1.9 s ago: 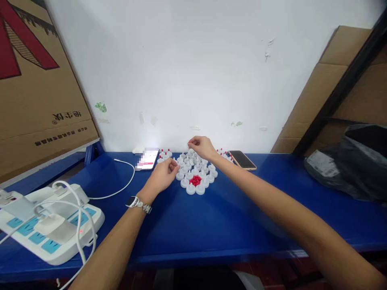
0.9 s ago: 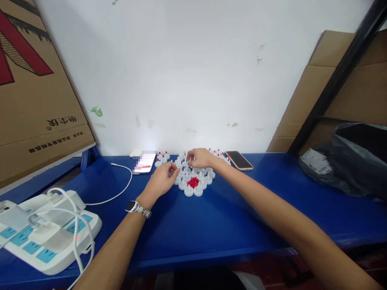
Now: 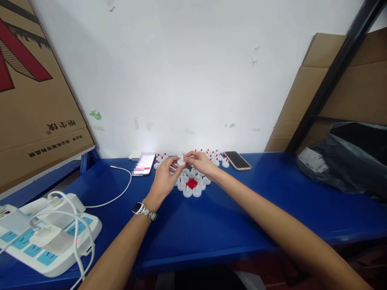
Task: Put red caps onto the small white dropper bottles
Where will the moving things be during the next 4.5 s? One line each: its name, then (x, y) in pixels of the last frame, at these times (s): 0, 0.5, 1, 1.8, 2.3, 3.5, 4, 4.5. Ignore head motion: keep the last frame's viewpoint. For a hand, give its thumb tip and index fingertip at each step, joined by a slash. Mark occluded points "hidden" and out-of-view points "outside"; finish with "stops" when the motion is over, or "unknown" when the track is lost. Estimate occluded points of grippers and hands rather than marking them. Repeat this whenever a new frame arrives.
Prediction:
white nozzle cap: (181, 161) (186, 158) (192, 168) hidden hidden hidden hidden hidden
white nozzle cap: (165, 158) (165, 158) (165, 158) (164, 157) (186, 165) (168, 176) (168, 168) hidden
left hand: (184, 165)/(182, 160) (182, 166)/(178, 160) (178, 173)/(173, 182) (168, 175)/(166, 181) (189, 171)/(187, 162) (173, 180)/(170, 175) (167, 182)/(168, 180) (167, 171)/(165, 171)
right hand: (184, 159)/(184, 159) (188, 158)/(189, 158) (191, 165)/(191, 166) (166, 155)/(166, 154) (190, 157)/(194, 170) (171, 171)/(170, 173) (166, 162)/(167, 162) (167, 156)/(166, 156)

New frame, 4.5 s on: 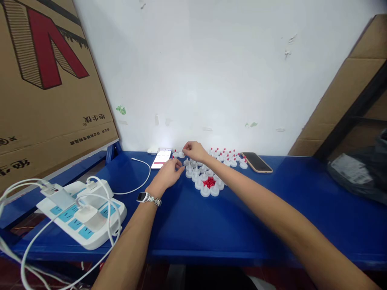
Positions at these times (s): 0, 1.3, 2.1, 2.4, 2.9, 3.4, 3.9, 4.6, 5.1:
white nozzle cap: (181, 155) (207, 163) (206, 166) (208, 165) (207, 166) (195, 168) (190, 180) hidden hidden
white nozzle cap: (174, 161) (174, 161) (174, 161) (174, 161) (174, 161) (174, 161) (174, 161) (173, 162) (196, 159)
left hand: (185, 167)/(182, 167) (211, 168)/(208, 163) (204, 157)/(203, 178) (214, 172)/(210, 162) (208, 161)/(204, 175) (201, 174)/(198, 167) (193, 185)/(190, 180) (181, 180)/(175, 180) (201, 166)/(195, 158)
right hand: (184, 152)/(184, 152) (213, 156)/(216, 171) (212, 157)/(215, 171) (214, 156)/(216, 170) (212, 157)/(216, 171) (212, 174)/(214, 174) (192, 178)/(190, 179) (172, 159)/(174, 157) (199, 153)/(203, 160)

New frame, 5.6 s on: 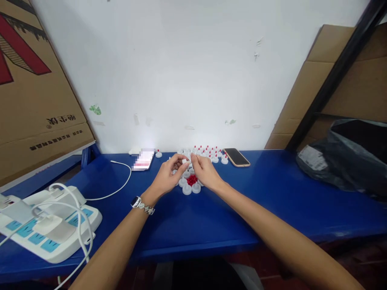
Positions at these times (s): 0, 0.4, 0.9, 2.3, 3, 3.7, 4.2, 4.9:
white nozzle cap: (186, 162) (186, 163) (171, 157) (176, 171) hidden hidden hidden hidden
white nozzle cap: (158, 154) (158, 154) (158, 154) (158, 154) (158, 154) (185, 164) (181, 159) (212, 179)
left hand: (188, 164)/(188, 161) (186, 161)/(187, 165) (175, 159)/(175, 156) (165, 179)/(164, 181) (166, 174)/(163, 179) (188, 168)/(185, 159) (184, 162)/(182, 157) (199, 171)/(197, 166)
right hand: (191, 154)/(195, 168) (190, 154)/(194, 168) (200, 153)/(206, 165) (174, 166)/(175, 166) (158, 151)/(159, 151) (188, 158)/(192, 169) (192, 161)/(199, 169) (214, 174)/(214, 177)

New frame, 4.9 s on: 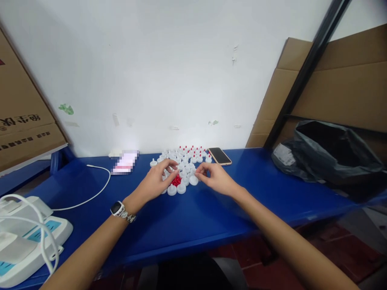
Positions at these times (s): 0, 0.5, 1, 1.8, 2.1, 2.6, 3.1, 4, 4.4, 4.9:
white nozzle cap: hidden (194, 158) (181, 155) (177, 159) (165, 157) (183, 160) (198, 175) stops
white nozzle cap: hidden hidden hidden hidden hidden hidden hidden (196, 161) (183, 161) (179, 161)
left hand: (180, 172)/(179, 167) (186, 159)/(186, 161) (180, 163)/(177, 152) (175, 153)/(174, 162) (168, 158)/(166, 155) (185, 166)/(182, 158) (189, 168)/(187, 169) (186, 166)/(185, 165) (185, 164)/(186, 159) (182, 165)/(183, 157)
right hand: (195, 175)/(195, 177) (196, 156)/(195, 155) (185, 152)/(187, 153) (183, 152)/(187, 165) (177, 164)/(180, 169) (187, 156)/(189, 159) (198, 170)/(198, 170) (198, 159)/(197, 158) (188, 159)/(190, 159) (182, 156)/(185, 166)

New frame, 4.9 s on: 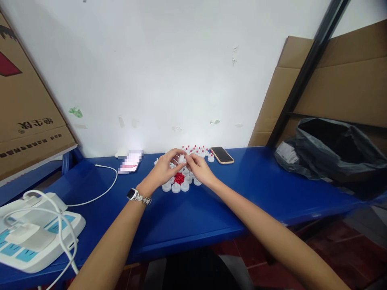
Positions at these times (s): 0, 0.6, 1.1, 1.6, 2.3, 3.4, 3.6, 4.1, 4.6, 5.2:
white nozzle cap: (183, 160) (173, 157) (180, 163) (203, 159) hidden hidden hidden hidden hidden hidden
white nozzle cap: hidden hidden hidden hidden (207, 157) (179, 163) (178, 162) (173, 161) (178, 165) (161, 152)
left hand: (186, 163)/(187, 156) (178, 160)/(175, 154) (180, 166)/(177, 160) (192, 158)/(191, 158) (206, 157)/(205, 157) (179, 161)/(176, 172) (177, 159)/(174, 174) (174, 166)/(176, 159) (181, 170)/(180, 163) (157, 167)/(158, 167)
right hand: (186, 155)/(188, 165) (190, 151)/(196, 163) (183, 160)/(182, 162) (204, 158)/(203, 158) (209, 156)/(208, 155) (182, 156)/(184, 169) (180, 157)/(181, 170) (179, 166)/(180, 169) (181, 163)/(182, 162) (163, 149)/(161, 150)

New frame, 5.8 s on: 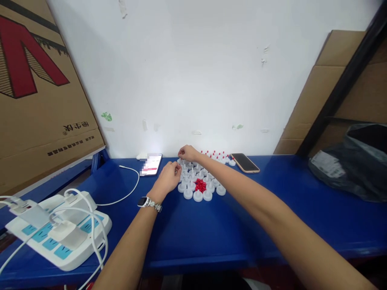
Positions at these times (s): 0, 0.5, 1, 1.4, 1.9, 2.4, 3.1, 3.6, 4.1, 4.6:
white nozzle cap: hidden (211, 160) (210, 160) (212, 165) (191, 158) (203, 167) (218, 167) hidden hidden hidden
white nozzle cap: hidden hidden hidden hidden hidden hidden hidden (216, 158) (205, 166) (207, 161)
left hand: (181, 169)/(181, 170) (201, 163)/(203, 166) (209, 169)/(207, 157) (214, 171)/(215, 159) (196, 160)/(194, 161) (209, 171)/(205, 165) (212, 163)/(213, 162) (209, 164)/(209, 163) (209, 169)/(209, 162) (211, 161)/(209, 167)
right hand: (180, 156)/(178, 155) (213, 157)/(213, 157) (215, 157)/(217, 158) (217, 159)/(217, 172) (211, 161)/(214, 174) (210, 165)/(209, 166) (217, 162)/(217, 165) (218, 156)/(217, 156) (207, 163)/(209, 170) (213, 156)/(213, 170)

